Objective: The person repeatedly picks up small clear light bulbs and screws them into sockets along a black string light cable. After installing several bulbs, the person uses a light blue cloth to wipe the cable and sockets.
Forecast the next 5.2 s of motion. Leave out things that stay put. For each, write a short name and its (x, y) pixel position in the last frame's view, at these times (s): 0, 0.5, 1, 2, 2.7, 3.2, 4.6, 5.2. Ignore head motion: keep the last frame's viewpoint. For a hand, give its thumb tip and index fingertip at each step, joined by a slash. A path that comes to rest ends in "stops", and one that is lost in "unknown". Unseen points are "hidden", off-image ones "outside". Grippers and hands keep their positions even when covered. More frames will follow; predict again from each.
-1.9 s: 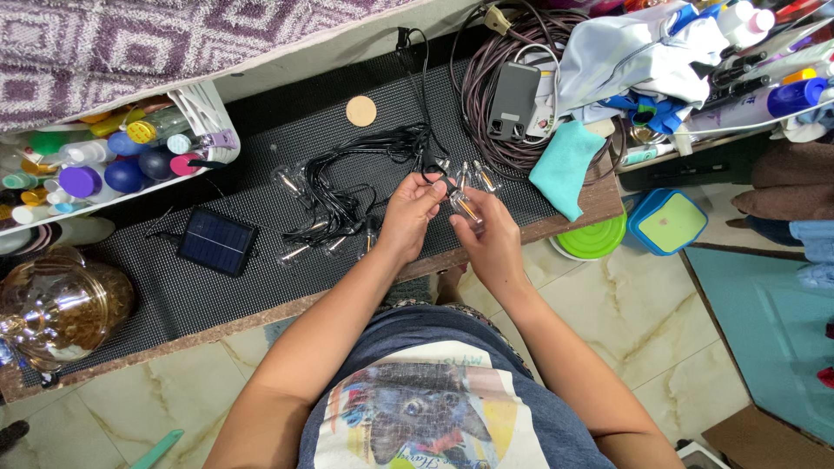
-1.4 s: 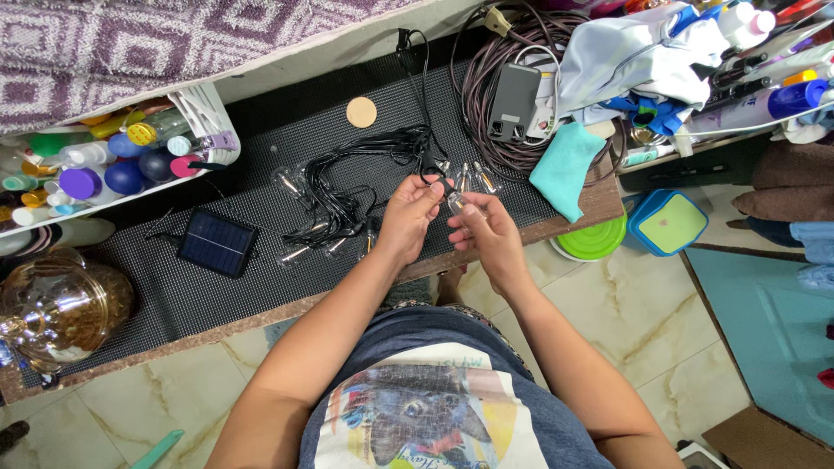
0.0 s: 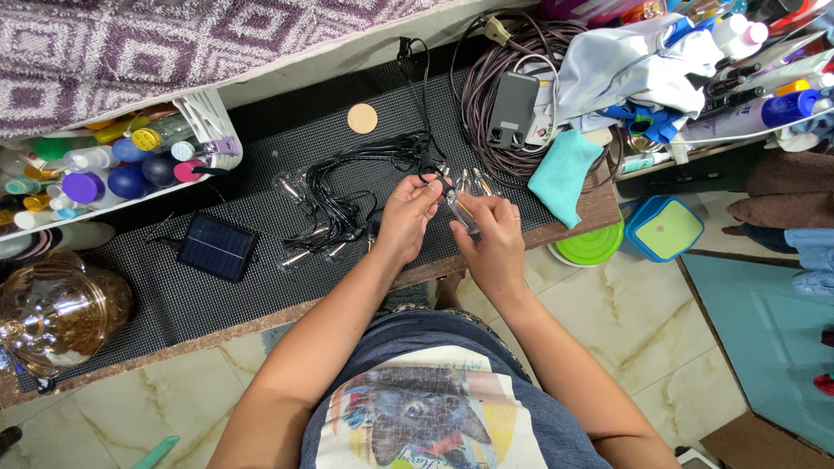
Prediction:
small clear light bulb: (464, 211) (459, 209) (466, 212) (461, 202) (488, 186) (468, 157) (450, 174) (450, 174)
small clear light bulb: hidden hidden hidden hidden hidden (409, 234) (398, 257) (423, 245)
left hand: (434, 183)/(433, 180) (434, 184)/(433, 181) (433, 183)/(432, 180) (427, 181)/(426, 177) (416, 165)/(415, 162) (409, 171)/(407, 169) (392, 221)/(385, 191) (422, 218)/(419, 224)
right hand: (455, 225)/(462, 194) (467, 212)/(460, 198) (452, 225)/(467, 190) (470, 205)/(460, 197) (473, 201)/(488, 181) (457, 177)/(468, 154) (401, 240)/(409, 246) (422, 243)/(423, 229)

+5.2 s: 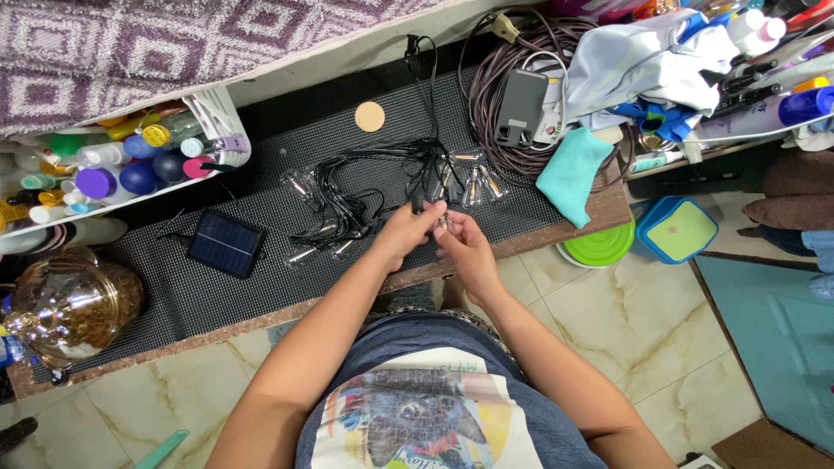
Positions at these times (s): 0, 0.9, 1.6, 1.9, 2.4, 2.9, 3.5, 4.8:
small clear light bulb: (442, 232) (467, 212) (465, 207) (466, 204) (466, 203) (465, 199) (463, 201) (466, 208)
left hand: (440, 207)/(435, 214) (440, 180)/(452, 180) (435, 177)/(448, 177) stops
right hand: (440, 231)/(440, 218) (452, 218)/(469, 193) (452, 221)/(468, 190) (450, 224)/(476, 187) (455, 221)/(475, 189) (465, 212)/(473, 188) (467, 212)/(470, 186) (456, 222)/(477, 187)

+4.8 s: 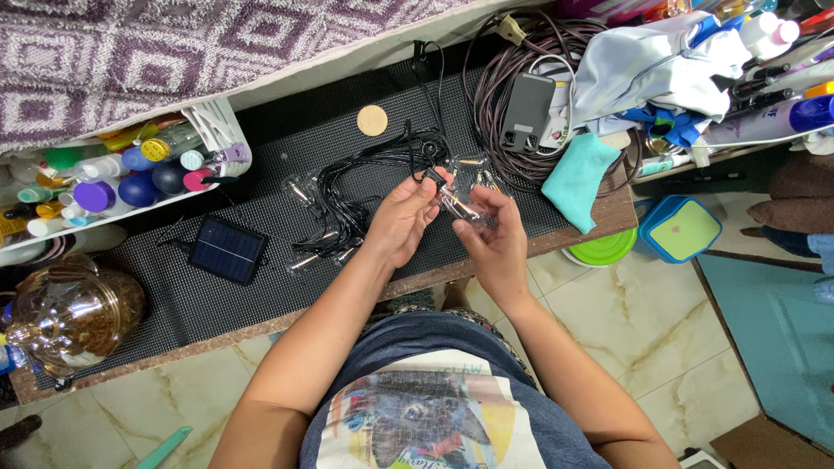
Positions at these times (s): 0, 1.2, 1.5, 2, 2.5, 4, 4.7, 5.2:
black string light cable: (365, 180) (386, 166) (387, 164) (382, 168) (374, 169) (344, 178) (340, 175) (322, 177)
small clear light bulb: (464, 211) (507, 143) (495, 136) (488, 137) (472, 151) stops
small clear light bulb: hidden hidden hidden hidden hidden (384, 251) (373, 257) (403, 236)
left hand: (430, 178)/(443, 174) (431, 162)/(445, 161) (433, 163)/(444, 162) (431, 175)/(441, 177) (406, 183)/(417, 177) (349, 198)/(358, 185) (357, 212)/(366, 199) (389, 233)/(385, 218)
right hand: (454, 226)/(475, 190) (505, 165)/(513, 133) (495, 157)/(505, 128) (486, 159)/(500, 128) (429, 202)/(447, 166) (404, 192)/(401, 163) (368, 254)/(385, 238) (415, 221)/(409, 218)

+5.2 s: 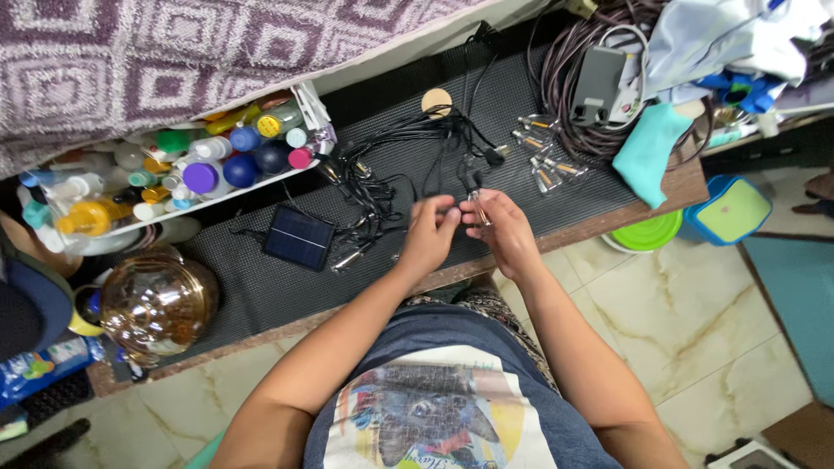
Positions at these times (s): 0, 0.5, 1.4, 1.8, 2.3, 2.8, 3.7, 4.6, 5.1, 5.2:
small clear light bulb: (480, 211) (503, 209) (509, 203) (521, 202) (511, 199) (519, 200) (518, 198) (520, 197) (510, 197) (513, 196)
left hand: (456, 211)/(450, 197) (479, 182)/(495, 183) (484, 181)/(498, 185) (489, 179)/(500, 181) (485, 178)/(497, 178) (482, 175)/(493, 176) stops
right hand: (486, 198)/(477, 195) (512, 188)/(487, 207) (522, 200)/(504, 200) (511, 211)/(525, 185) (524, 198)/(509, 194) (507, 215)/(525, 182) (510, 215)/(534, 178) (511, 214)/(533, 181) (517, 203)/(521, 183) (514, 209)/(524, 182)

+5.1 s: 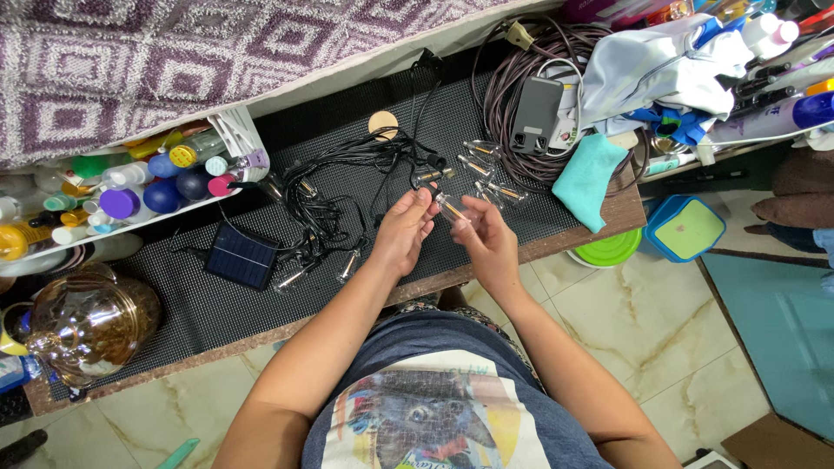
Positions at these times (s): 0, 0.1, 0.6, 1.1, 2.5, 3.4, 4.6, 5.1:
black string light cable: (344, 175) (344, 175) (344, 174) (345, 175) (351, 177) (369, 193) (354, 195) (351, 193)
small clear light bulb: (455, 214) (456, 213) (457, 207) (470, 206) (463, 189) (422, 239) stops
small clear light bulb: (348, 267) (348, 267) (348, 267) (348, 267) (348, 267) (370, 275) (390, 281) (386, 268)
left hand: (424, 190)/(438, 189) (423, 188)/(436, 190) (421, 187)/(433, 185) (417, 184)/(432, 183) (412, 225)/(412, 208) (375, 279)/(371, 263) (391, 241)/(410, 237) (376, 231)/(394, 221)
right hand: (459, 220)/(463, 200) (455, 226)/(464, 200) (460, 218)/(469, 193) (468, 220)/(479, 201) (462, 220)/(468, 209) (391, 273)/(395, 253) (400, 274)/(407, 247) (407, 256)/(401, 245)

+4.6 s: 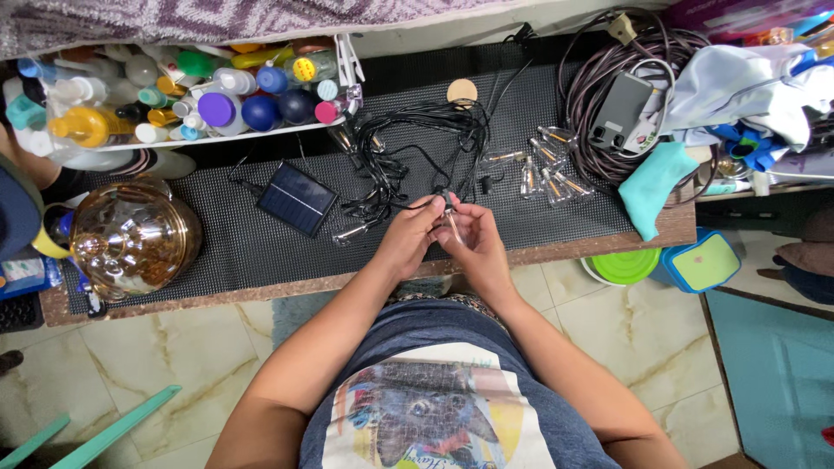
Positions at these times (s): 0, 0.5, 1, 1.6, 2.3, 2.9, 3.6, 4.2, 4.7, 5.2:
small clear light bulb: (453, 228) (454, 214) stops
left hand: (437, 200)/(454, 202) (427, 186)/(444, 182) (423, 184)/(439, 177) stops
right hand: (444, 233)/(455, 208) (457, 216)/(449, 205) (475, 208)/(449, 201) (451, 223)/(463, 195) (462, 218)/(463, 198) (475, 210)/(460, 199) (478, 209)/(460, 201) (453, 226)/(469, 198) (463, 217)/(463, 200) (475, 212)/(458, 203)

